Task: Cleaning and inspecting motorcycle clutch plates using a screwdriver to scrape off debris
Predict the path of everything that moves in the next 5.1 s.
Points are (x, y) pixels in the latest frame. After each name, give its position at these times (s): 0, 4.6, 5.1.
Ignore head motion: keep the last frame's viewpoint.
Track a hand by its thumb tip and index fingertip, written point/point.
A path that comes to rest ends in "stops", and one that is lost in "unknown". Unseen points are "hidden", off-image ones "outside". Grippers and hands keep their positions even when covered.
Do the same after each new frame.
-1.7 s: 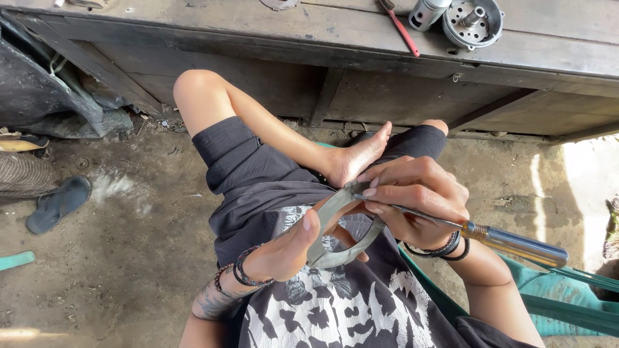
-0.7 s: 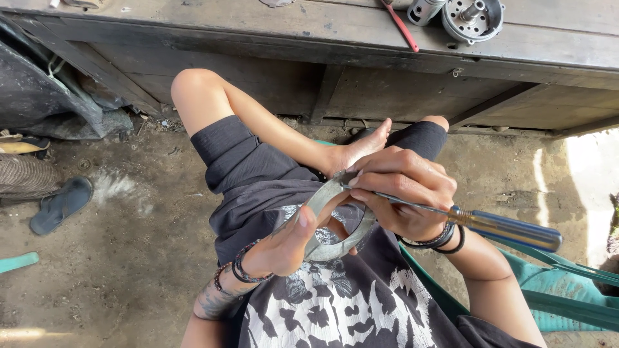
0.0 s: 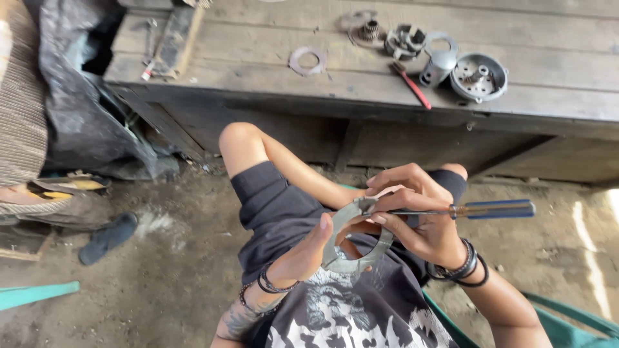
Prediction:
gray ring-shaped clutch plate: (356, 235) (383, 173) (384, 161)
blue and amber handled screwdriver: (453, 212) (472, 156) (478, 148)
left hand: (328, 218)/(364, 208) (441, 319)/(436, 321) (326, 227)/(323, 229)
right hand: (373, 209)/(373, 211) (408, 153)/(401, 156) (415, 139)/(406, 141)

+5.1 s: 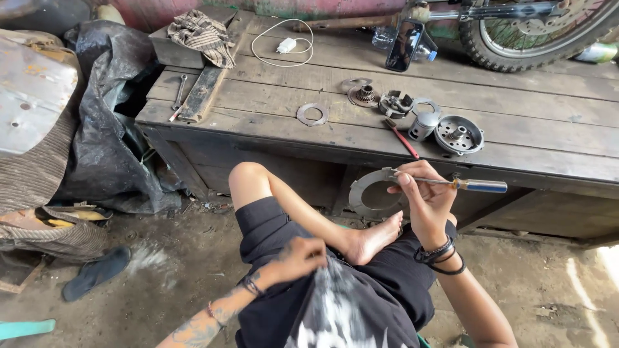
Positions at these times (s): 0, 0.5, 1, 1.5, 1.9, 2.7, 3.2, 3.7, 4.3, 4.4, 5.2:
gray ring-shaped clutch plate: (377, 193) (376, 189) (366, 209) (358, 242) (355, 260) (353, 273) (350, 265) (349, 267) (353, 269) (353, 270) (357, 280)
blue and amber handled screwdriver: (455, 184) (452, 178) (435, 172) (456, 222) (445, 254) (440, 274) (441, 267) (439, 267) (441, 261) (442, 261) (457, 260)
left hand: (323, 261)/(321, 263) (336, 296)/(333, 287) (308, 191)/(368, 185) (311, 231)/(378, 221) (313, 251)/(375, 239) (335, 284)/(354, 256) (326, 263)/(368, 238) (333, 258)/(366, 244) (334, 267)/(362, 241) (338, 271)/(363, 242) (314, 279)/(331, 271)
right hand: (403, 175)/(396, 177) (400, 167)/(394, 173) (382, 179)/(378, 185) (383, 213)/(380, 215) (369, 235)/(367, 233) (364, 243)/(362, 242) (368, 239)/(365, 239) (364, 239)/(362, 242) (365, 238)/(365, 239) (368, 237)/(368, 238) (378, 243)/(375, 238)

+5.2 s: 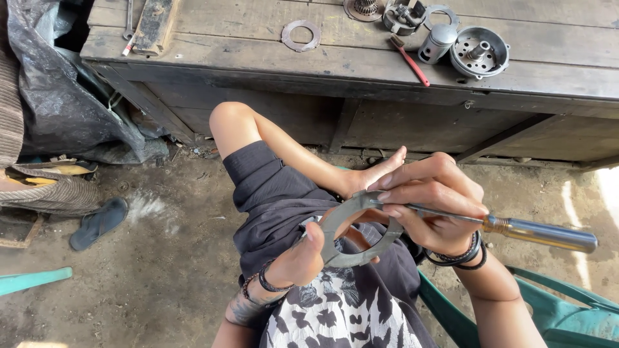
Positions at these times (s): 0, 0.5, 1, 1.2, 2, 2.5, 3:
blue and amber handled screwdriver: (486, 223) (477, 240) (471, 234) (469, 229) (471, 219) stops
left hand: (312, 230)/(330, 221) (333, 234)/(379, 200) (348, 243)/(371, 202) (344, 240)/(366, 207) (340, 236)/(391, 192) (363, 232)/(378, 220) (352, 227)/(367, 198)
right hand: (387, 204)/(382, 196) (380, 204)/(380, 201) (378, 200)/(373, 200) (374, 203)/(371, 203) (373, 208)/(370, 202) (380, 206)/(375, 203) (375, 205)/(371, 201)

